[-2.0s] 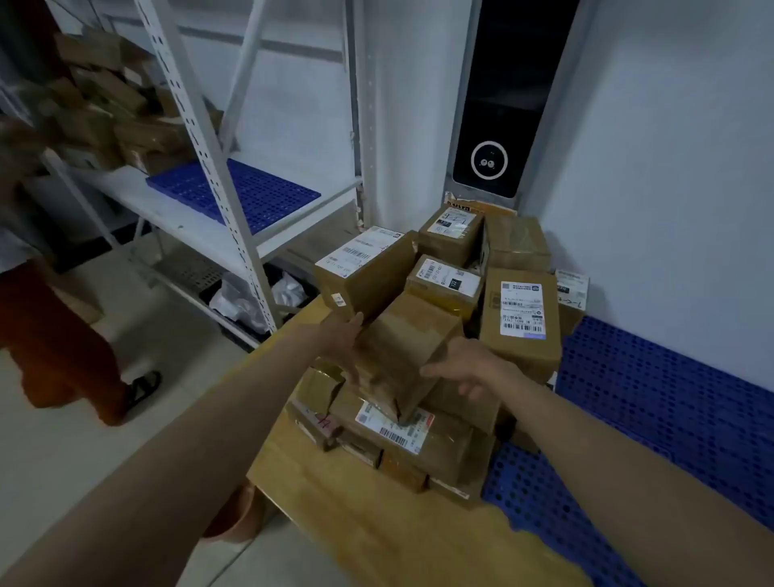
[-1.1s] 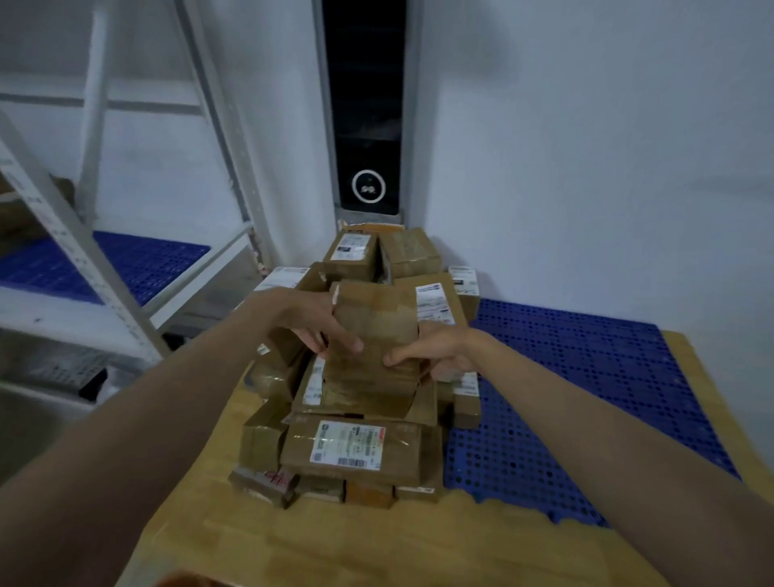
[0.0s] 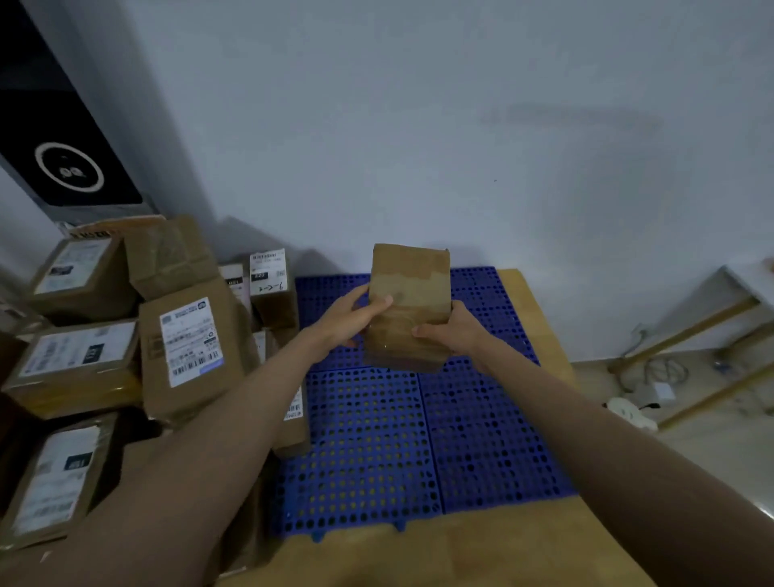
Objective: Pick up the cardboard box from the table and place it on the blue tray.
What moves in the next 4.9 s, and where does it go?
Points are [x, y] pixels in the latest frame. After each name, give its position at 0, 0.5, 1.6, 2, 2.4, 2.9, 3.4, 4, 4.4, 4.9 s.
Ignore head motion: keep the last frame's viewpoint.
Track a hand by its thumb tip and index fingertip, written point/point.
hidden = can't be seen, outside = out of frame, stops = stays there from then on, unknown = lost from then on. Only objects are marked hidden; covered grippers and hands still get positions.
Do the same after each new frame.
plain taped cardboard box: [408, 305] [370, 343] [323, 295] [321, 289] [324, 290] [321, 285] [326, 290] stops
left hand: [395, 293]/[376, 282] [358, 329]/[341, 331] [319, 289]/[287, 285] [329, 290]/[289, 282] [329, 299]/[294, 292] [323, 309]/[284, 302] [316, 330]/[290, 304] [194, 363]/[173, 344] [167, 406]/[124, 359] [180, 418]/[174, 360]
right hand: [408, 326]/[438, 308] [377, 356]/[397, 336] [323, 317]/[349, 292] [328, 314]/[346, 285] [331, 316]/[353, 301] [330, 318]/[340, 308] [339, 314]/[347, 303] [244, 360]/[254, 323] [210, 393]/[231, 341] [216, 394]/[234, 340]

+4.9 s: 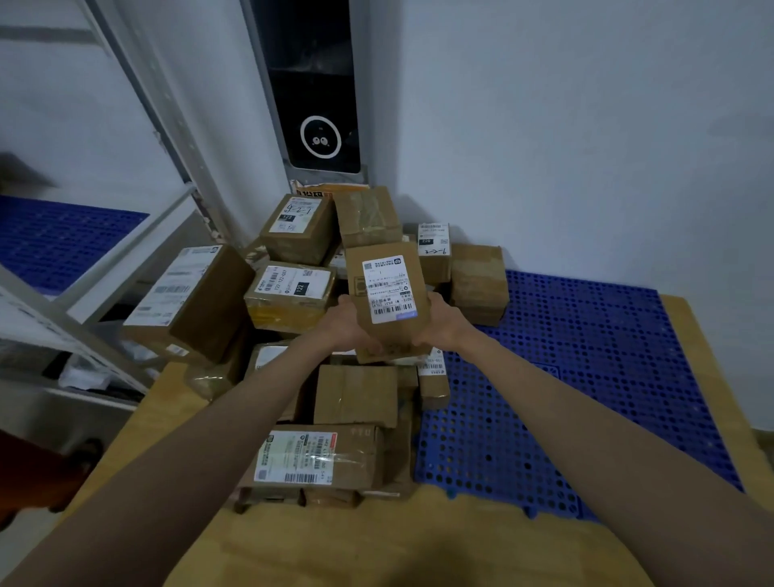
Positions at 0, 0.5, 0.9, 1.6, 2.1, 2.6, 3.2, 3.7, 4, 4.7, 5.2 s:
cardboard box with purple-marked label: [389, 298] [497, 299] [626, 327] [692, 323] [667, 290] [640, 291] stops
left hand: [385, 351]/[375, 306] [483, 354]/[463, 295] [632, 377]/[584, 309] [707, 362]/[657, 312] [672, 318]/[642, 285] [643, 311]/[621, 287] [640, 305]/[618, 281] [642, 310]/[618, 272] [667, 311]/[644, 267] [652, 381]/[605, 335] [494, 430]/[449, 377]
right hand: [412, 338]/[423, 299] [516, 340]/[541, 307] [669, 373]/[686, 335] [745, 368]/[746, 329] [702, 322]/[703, 296] [668, 316]/[671, 297] [665, 313]/[672, 292] [694, 313]/[702, 297] [731, 307]/[730, 290] [726, 347]/[699, 311] [586, 392]/[566, 352]

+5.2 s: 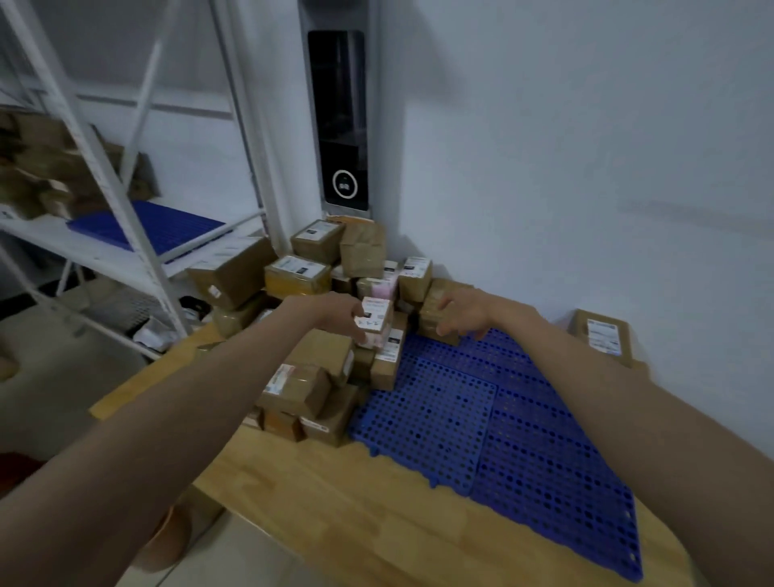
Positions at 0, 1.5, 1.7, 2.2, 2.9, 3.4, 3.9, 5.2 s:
cardboard box with large white label: [231, 267] [231, 267] [231, 267] [232, 260] [218, 242] [270, 232] [371, 336] [599, 440]
left hand: [370, 337]/[362, 313] [199, 310]/[196, 293] [195, 300]/[187, 277] [209, 295]/[211, 268] [203, 282]/[208, 253] [245, 274]/[259, 239] [323, 382]/[355, 325] [562, 473]/[567, 407]
right hand: [436, 331]/[442, 315] [256, 299]/[265, 281] [250, 291]/[263, 274] [218, 289]/[250, 268] [210, 272]/[236, 249] [254, 266]/[287, 241] [344, 385]/[385, 362] [602, 495]/[631, 468]

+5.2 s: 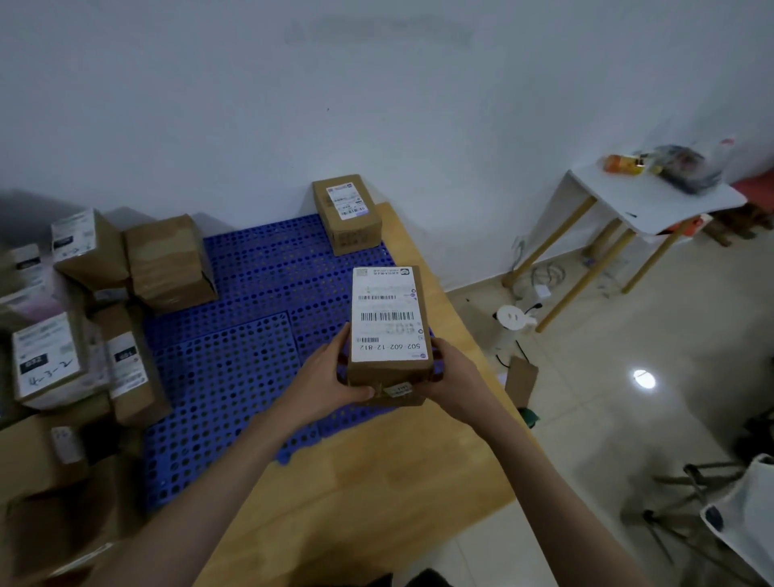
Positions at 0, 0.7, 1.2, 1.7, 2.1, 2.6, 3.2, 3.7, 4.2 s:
cardboard box with large white label: [388, 329] [386, 282] [378, 260] [372, 262] stops
left hand: [376, 390]/[349, 318] [391, 323]/[362, 277] [385, 292]/[355, 256] [383, 292]/[349, 261] [371, 314]/[339, 281] [350, 356]/[325, 323] [263, 432]/[241, 389] [137, 556]/[113, 504] outside
right hand: [414, 384]/[421, 337] [413, 318]/[408, 289] [396, 285]/[402, 260] [397, 287]/[400, 261] [410, 290]/[411, 270] [401, 327]/[391, 305] [324, 380]/[305, 351] [205, 488]/[192, 451] [109, 556]/[97, 512]

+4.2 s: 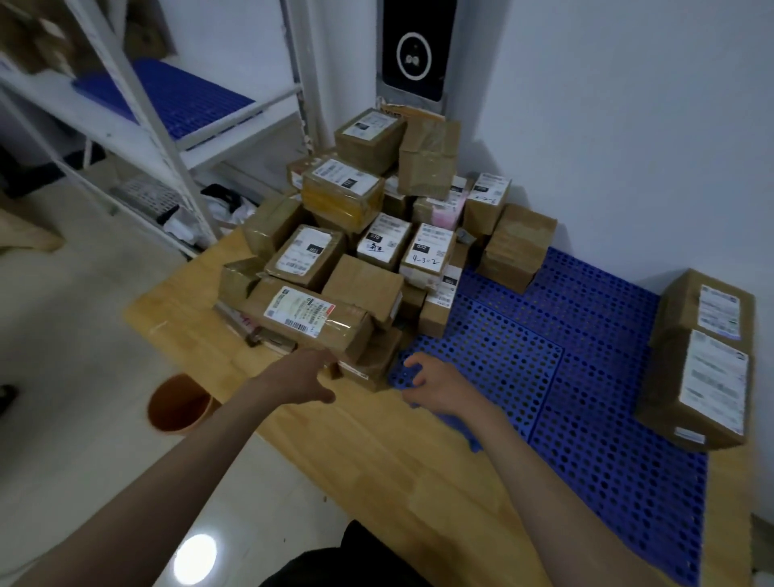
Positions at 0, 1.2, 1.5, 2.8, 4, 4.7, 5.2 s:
long cardboard box with red-marked label: [307, 317] [316, 321] [313, 331] [528, 427] [573, 382] [636, 322] [652, 309]
left hand: [335, 396]/[340, 357] [263, 326]/[251, 287] [261, 334]/[253, 298] [481, 428]/[473, 379] [552, 434]/[544, 387] [624, 352]/[612, 332] [634, 338]/[624, 305]
right hand: [400, 393]/[404, 361] [331, 341]/[361, 331] [339, 359]/[359, 344] [587, 488]/[616, 472] [561, 440]/[573, 427] [632, 368]/[652, 357] [637, 364]/[664, 349]

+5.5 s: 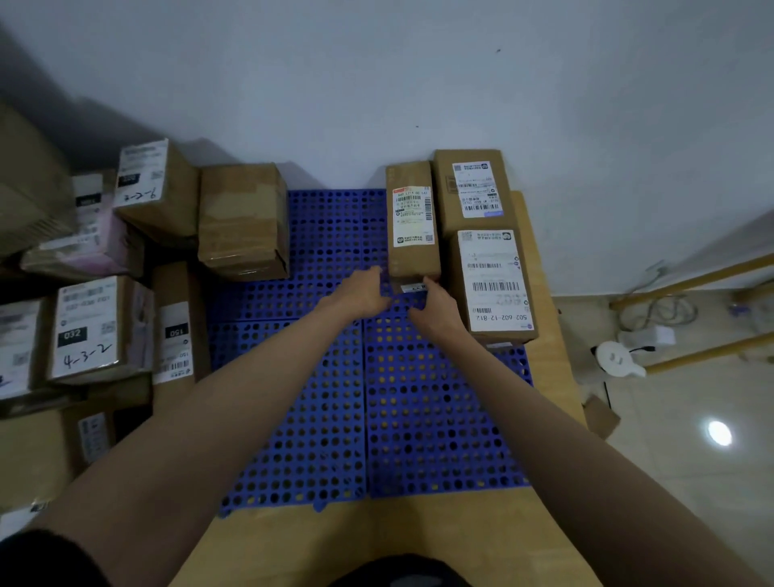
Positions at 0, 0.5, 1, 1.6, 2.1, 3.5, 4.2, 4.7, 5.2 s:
small plain cardboard box: [51, 453] [51, 453] [51, 453] [39, 442] [59, 435] [397, 411] [414, 365] [415, 329] [423, 308]
left hand: [393, 298]/[378, 265] [288, 394]/[273, 385] [132, 505]/[109, 516] outside outside [377, 455]/[358, 405] [392, 396]/[365, 374] [418, 375]/[393, 334] [416, 347]/[388, 310]
right hand: [412, 308]/[429, 275] [350, 383]/[352, 348] [236, 470]/[235, 431] [52, 525]/[99, 455] [41, 513]/[70, 454] [422, 464]/[443, 425] [453, 412]/[475, 389] [441, 389]/[456, 377] [443, 379]/[455, 354]

